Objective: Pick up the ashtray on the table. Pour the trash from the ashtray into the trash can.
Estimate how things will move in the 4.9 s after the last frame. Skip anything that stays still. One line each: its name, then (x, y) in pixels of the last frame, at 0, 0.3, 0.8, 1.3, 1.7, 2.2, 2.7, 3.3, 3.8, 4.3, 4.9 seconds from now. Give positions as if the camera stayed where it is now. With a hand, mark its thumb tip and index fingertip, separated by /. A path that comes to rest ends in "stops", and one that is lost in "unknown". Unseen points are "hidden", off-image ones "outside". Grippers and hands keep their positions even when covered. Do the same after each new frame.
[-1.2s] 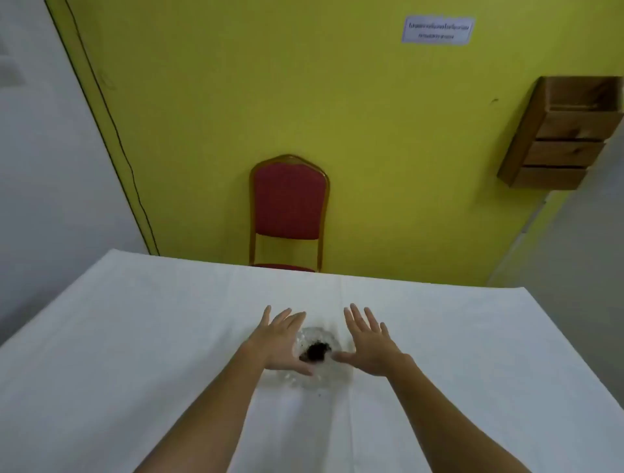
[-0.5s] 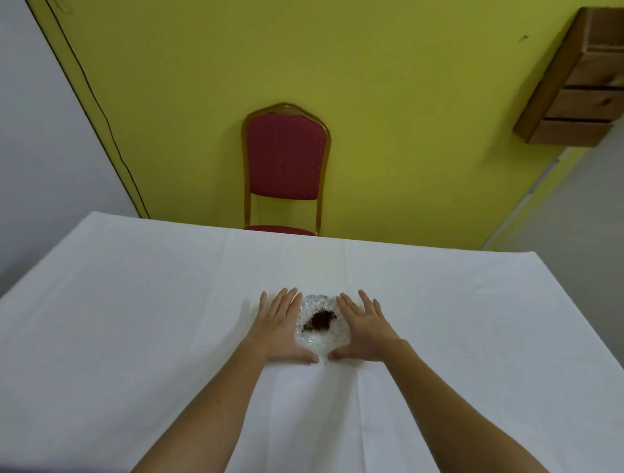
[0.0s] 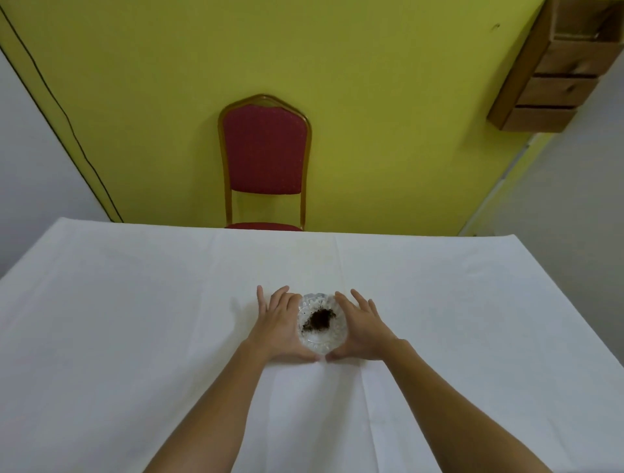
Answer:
clear glass ashtray: (322, 324) (348, 325) (591, 367) outside outside outside outside (589, 383) (561, 387) (557, 398) (572, 399)
left hand: (325, 357)/(300, 295) (346, 360)/(327, 292) (568, 405)/(556, 312) outside outside outside outside (565, 408)/(530, 368) (546, 406)/(506, 370) (545, 412)/(507, 372) (549, 411)/(508, 372)
right hand: (322, 356)/(336, 291) (346, 359)/(364, 294) (575, 408)/(617, 337) outside outside outside outside (588, 388)/(593, 374) (566, 389)/(564, 374) (570, 404)/(562, 396) (578, 400)/(573, 397)

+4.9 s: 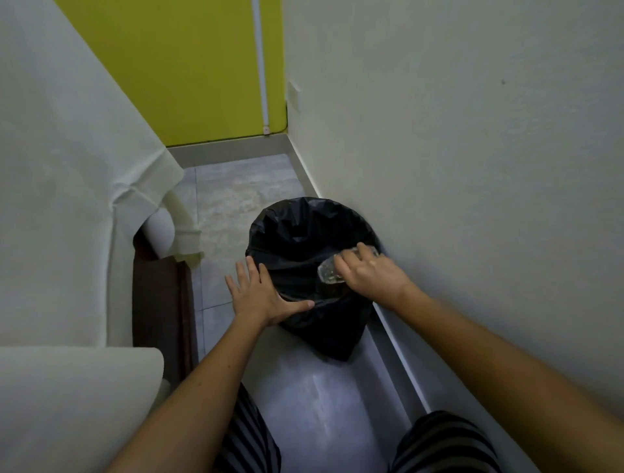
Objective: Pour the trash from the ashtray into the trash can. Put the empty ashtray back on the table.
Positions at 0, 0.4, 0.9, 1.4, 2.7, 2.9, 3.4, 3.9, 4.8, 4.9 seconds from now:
clear glass ashtray: (341, 267) (341, 265) (346, 283) (338, 266) hidden hidden hidden hidden hidden hidden
right hand: (355, 264)/(351, 263) (352, 268)/(348, 264) (353, 281)/(349, 279) (348, 267)/(345, 264) unknown

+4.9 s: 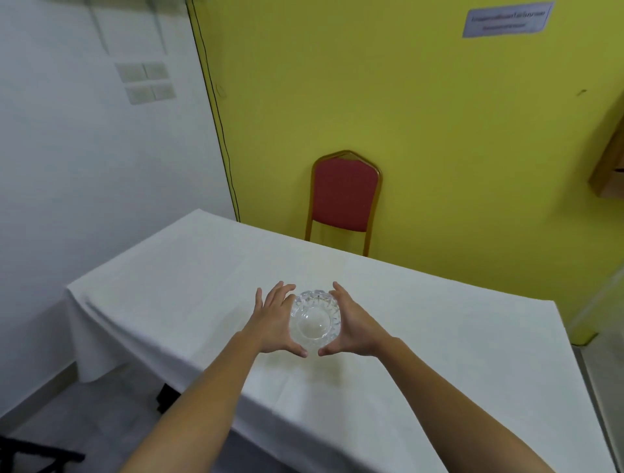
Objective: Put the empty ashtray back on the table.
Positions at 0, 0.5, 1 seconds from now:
clear glass ashtray: (315, 320) (291, 312) (294, 316)
left hand: (310, 354)/(295, 297) (283, 339)/(281, 292) (277, 339)/(291, 290)
right hand: (314, 354)/(329, 286) (286, 337)/(309, 289) (282, 340)/(321, 302)

